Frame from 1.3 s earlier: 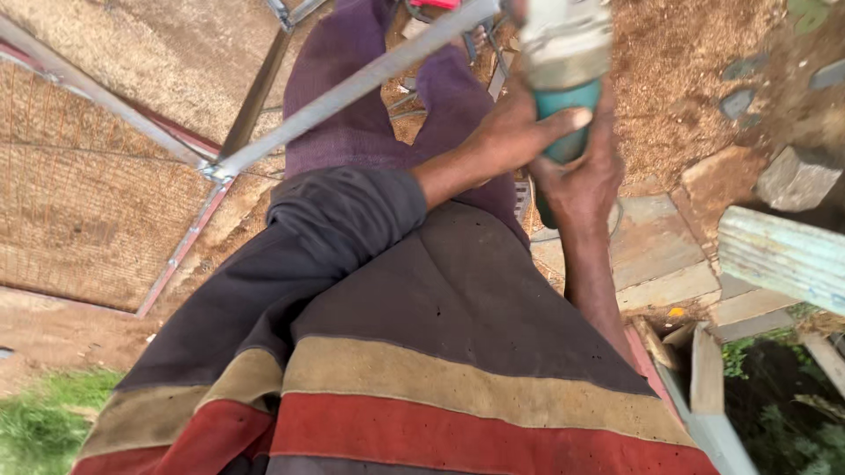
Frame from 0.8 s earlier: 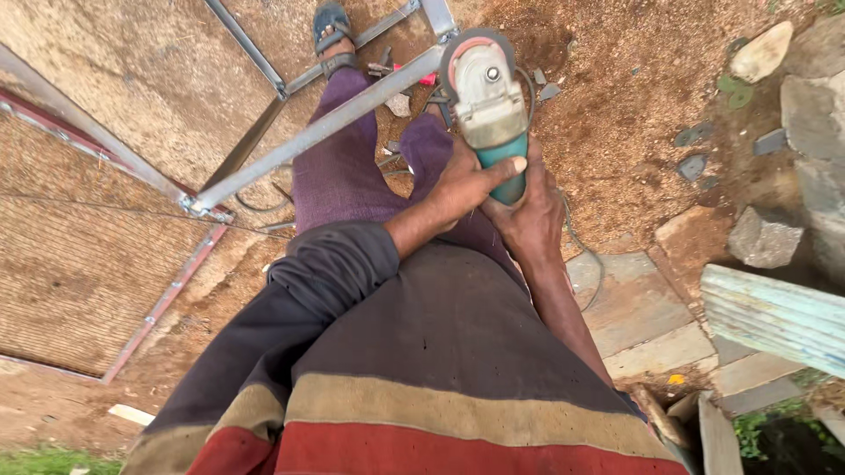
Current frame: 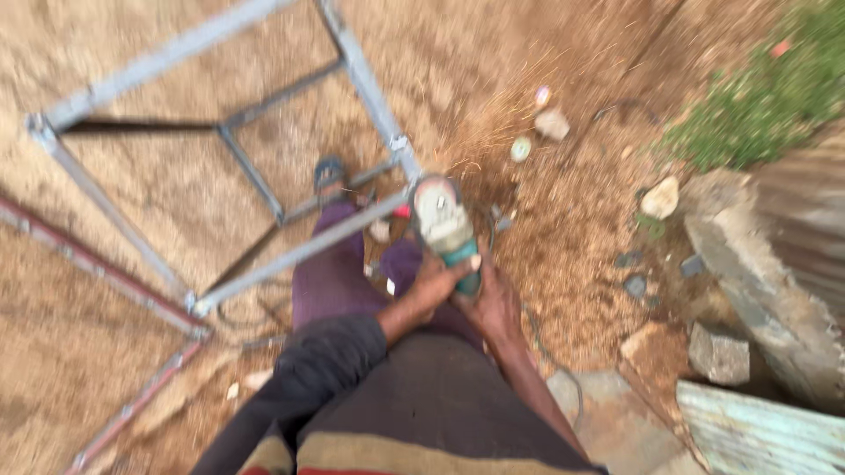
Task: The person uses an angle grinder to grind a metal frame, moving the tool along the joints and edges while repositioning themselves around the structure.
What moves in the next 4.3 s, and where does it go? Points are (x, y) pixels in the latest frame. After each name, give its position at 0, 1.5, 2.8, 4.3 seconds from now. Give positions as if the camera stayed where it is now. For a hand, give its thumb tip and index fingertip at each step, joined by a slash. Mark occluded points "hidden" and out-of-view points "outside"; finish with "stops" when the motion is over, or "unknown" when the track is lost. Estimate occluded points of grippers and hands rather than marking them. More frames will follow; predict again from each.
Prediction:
teal and silver angle grinder: (450, 237) (448, 219) (451, 232) (448, 227)

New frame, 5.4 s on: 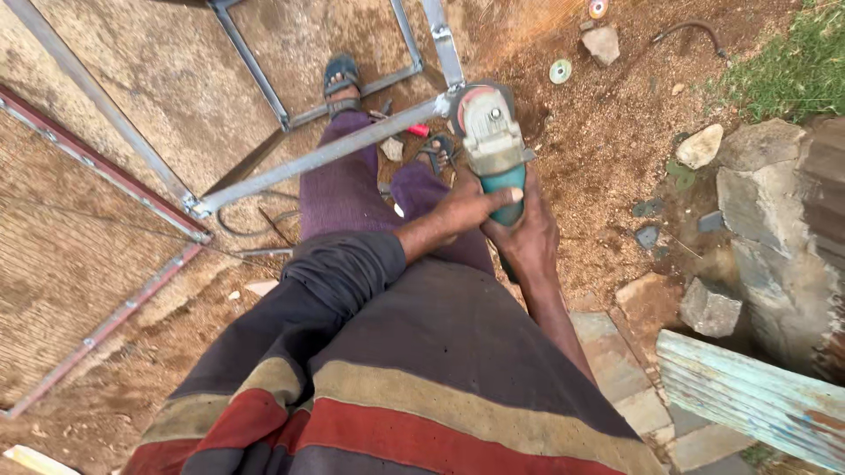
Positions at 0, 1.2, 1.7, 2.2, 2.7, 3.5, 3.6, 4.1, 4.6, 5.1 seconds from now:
teal and silver angle grinder: (496, 154) (490, 147) (491, 147) (495, 143) (489, 151) (497, 144) (496, 144) (475, 130) (472, 126) (470, 121)
left hand: (516, 191)/(500, 152) (515, 185)/(501, 159) (513, 182)/(500, 154) (518, 181)/(502, 151) (512, 191)/(499, 165) (510, 186)/(467, 162) (513, 182)/(470, 150) (505, 168)/(461, 141) (505, 155)/(470, 139) (505, 148)/(490, 123)
right hand: (478, 214)/(528, 156) (477, 207)/(523, 155) (475, 207)/(521, 155) (475, 201)/(523, 153) (474, 213)/(520, 161) (479, 207)/(527, 151) (477, 210)/(524, 151) (480, 192)/(513, 121) (484, 188)/(508, 116) (485, 186)/(507, 114)

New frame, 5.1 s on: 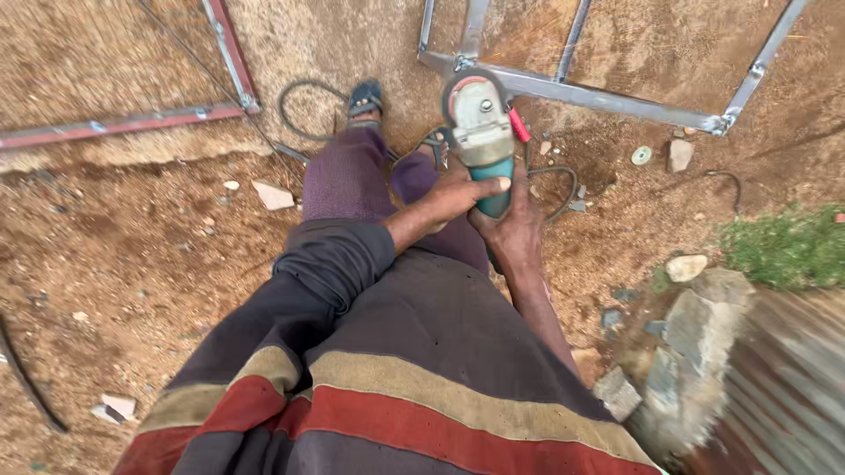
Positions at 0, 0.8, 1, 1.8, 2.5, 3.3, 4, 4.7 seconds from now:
teal and silver angle grinder: (486, 145) (483, 143) (498, 134) (486, 145) (507, 146) (509, 159) (507, 144) (492, 206)
left hand: (505, 184)/(503, 155) (502, 186)/(493, 147) (506, 186)/(474, 151) (504, 195)/(489, 153) (522, 190)/(484, 153) (519, 204)/(489, 163) (527, 185)/(485, 141) (483, 253)/(499, 231)
right hand: (472, 208)/(520, 156) (468, 206)/(516, 153) (472, 194)/(527, 145) (471, 208)/(519, 156) (482, 200)/(539, 157) (482, 212)/(540, 174) (485, 200)/(541, 156) (453, 258)/(505, 233)

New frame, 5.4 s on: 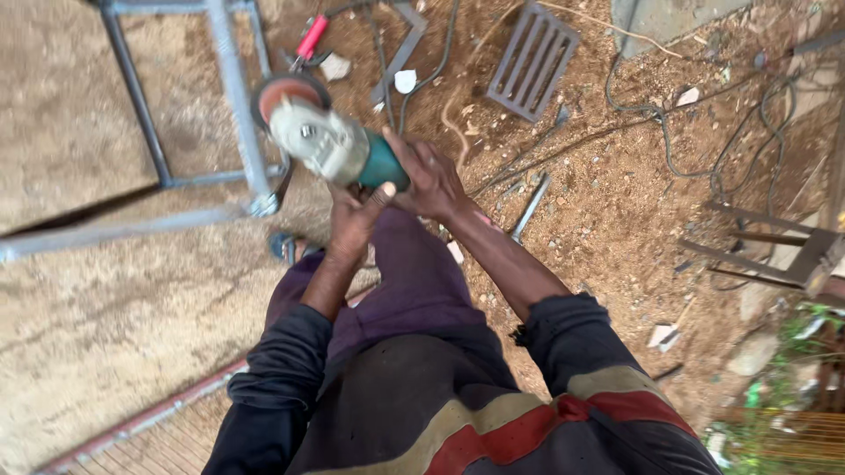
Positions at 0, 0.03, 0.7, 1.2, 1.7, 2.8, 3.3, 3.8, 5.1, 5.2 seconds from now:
teal and silver angle grinder: (343, 148) (349, 138) (350, 184) (351, 212) (301, 284) (326, 252) (328, 245) (328, 245) (341, 241) (345, 240)
left hand: (390, 187)/(353, 154) (397, 187)/(356, 151) (361, 302)/(355, 279) (361, 283)/(347, 254) (340, 295)/(327, 266) (360, 273)/(334, 259) (360, 266)/(321, 253) (359, 265)/(323, 251) (372, 265)/(332, 240) (377, 267)/(336, 242)

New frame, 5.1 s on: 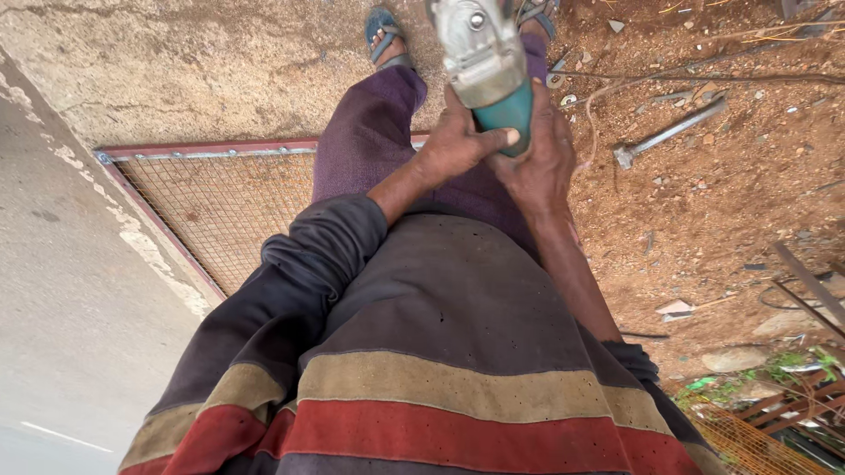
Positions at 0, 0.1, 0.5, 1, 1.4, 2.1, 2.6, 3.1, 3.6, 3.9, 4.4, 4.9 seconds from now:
teal and silver angle grinder: (488, 74) (495, 76) (508, 83) (506, 78) (478, 85) (475, 74) (512, 68) (483, 55) (482, 51) (488, 49) (424, 20) (419, 29)
left hand: (513, 129)/(471, 66) (517, 135)/(474, 72) (527, 141)/(487, 81) (525, 136)/(479, 73) (510, 137)/(463, 84) (510, 127)/(464, 79) (532, 124)/(487, 67) (518, 104)/(465, 62) (518, 105)/(469, 68) (527, 102)/(489, 54) (477, 76)/(438, 44) (471, 77)/(422, 60)
right hand: (481, 138)/(539, 78) (487, 143)/(545, 82) (491, 149)/(551, 93) (493, 143)/(550, 87) (482, 146)/(528, 87) (483, 144)/(529, 78) (496, 136)/(557, 78) (480, 126)/(531, 59) (479, 122)/(526, 56) (482, 133)/(510, 62) (436, 120)/(460, 33) (432, 117)/(457, 24)

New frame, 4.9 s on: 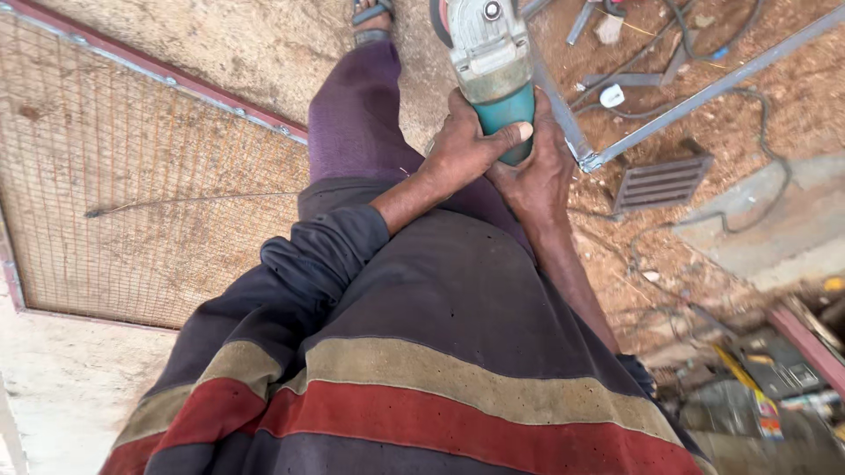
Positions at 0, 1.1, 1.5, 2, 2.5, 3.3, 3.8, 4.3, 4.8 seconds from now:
teal and silver angle grinder: (496, 73) (509, 92) (516, 93) (510, 91) (501, 90) (515, 59) (508, 55) (510, 59) (508, 63)
left hand: (523, 131)/(473, 95) (534, 144)/(485, 110) (540, 147)/(489, 115) (533, 142)/(485, 110) (530, 140)/(483, 102) (537, 115)/(494, 68) (533, 110)/(489, 59) (535, 113)/(484, 63) (531, 115)/(484, 72)
right hand: (478, 150)/(539, 87) (486, 168)/(546, 110) (488, 172)/(542, 111) (486, 169)/(533, 112) (488, 174)/(535, 105) (492, 141)/(551, 77) (491, 130)/(551, 69) (485, 138)/(542, 77) (486, 138)/(543, 72)

